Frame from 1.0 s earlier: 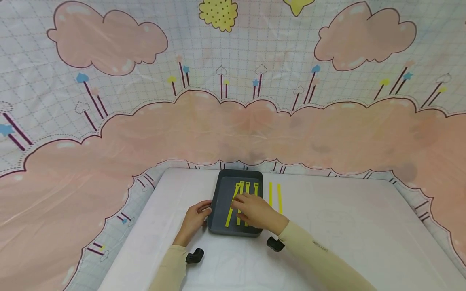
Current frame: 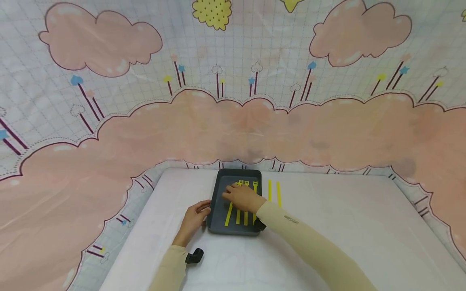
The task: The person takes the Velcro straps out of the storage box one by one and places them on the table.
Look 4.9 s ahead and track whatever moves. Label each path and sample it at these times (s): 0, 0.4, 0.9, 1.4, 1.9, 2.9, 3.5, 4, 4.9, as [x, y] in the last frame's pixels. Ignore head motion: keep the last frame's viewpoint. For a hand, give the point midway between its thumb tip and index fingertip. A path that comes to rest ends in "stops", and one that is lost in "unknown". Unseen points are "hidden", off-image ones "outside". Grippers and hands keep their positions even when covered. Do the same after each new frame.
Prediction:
yellow Velcro strap: [232, 204] [231, 204] [230, 204] [228, 203] [226, 200] [222, 196] [225, 195] [228, 196] [241, 194]
right hand: [223, 200] [221, 198] [220, 200] [217, 202] [216, 199] [217, 196] [218, 190] [222, 191] [235, 189]

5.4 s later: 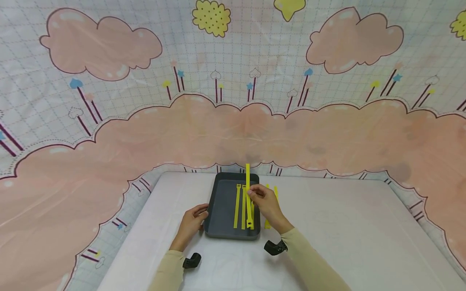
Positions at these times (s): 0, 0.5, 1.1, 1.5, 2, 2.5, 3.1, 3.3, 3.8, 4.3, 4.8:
yellow Velcro strap: [248, 196] [261, 196] [275, 199] [282, 201] [289, 202] [290, 202] [289, 203] [287, 204] [287, 205] stops
right hand: [243, 191] [255, 193] [269, 194] [277, 196] [285, 197] [286, 197] [285, 200] stops

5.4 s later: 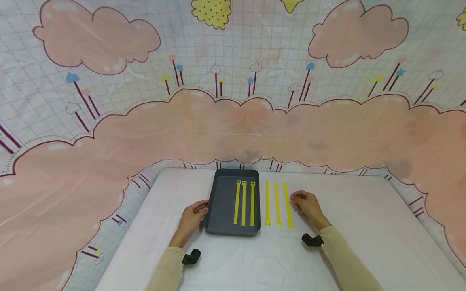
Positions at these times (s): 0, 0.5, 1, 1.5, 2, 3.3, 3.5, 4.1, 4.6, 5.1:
right hand: [286, 196] [286, 195] [282, 194] [274, 192] [264, 194] [240, 198] [237, 201] [231, 204] stops

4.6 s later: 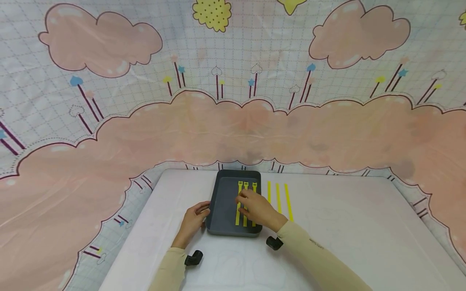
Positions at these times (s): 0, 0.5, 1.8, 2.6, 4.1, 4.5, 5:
right hand: [233, 207] [231, 207] [228, 208] [228, 209] [227, 206] [227, 202] [227, 198]

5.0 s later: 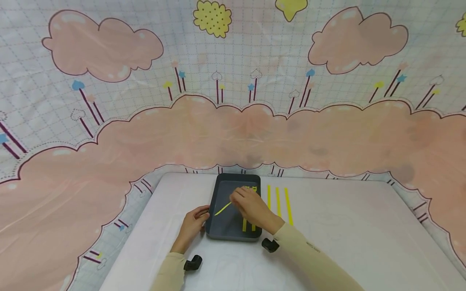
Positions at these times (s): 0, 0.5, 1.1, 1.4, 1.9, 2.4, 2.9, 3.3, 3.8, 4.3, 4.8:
yellow Velcro strap: [234, 200] [240, 200] [248, 200] [253, 200] [261, 200] [272, 201] [280, 205] [287, 207] [296, 208] [301, 208] [302, 207]
right hand: [227, 202] [232, 198] [242, 195] [248, 195] [256, 196] [267, 197] [275, 199] [283, 202] [291, 202] [296, 202] [297, 200]

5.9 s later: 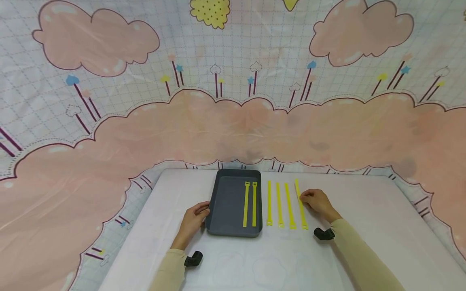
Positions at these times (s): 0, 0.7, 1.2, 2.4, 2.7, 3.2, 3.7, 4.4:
right hand: [295, 197] [295, 197] [298, 195] [288, 205] [281, 209] [271, 212] [262, 212] [251, 212]

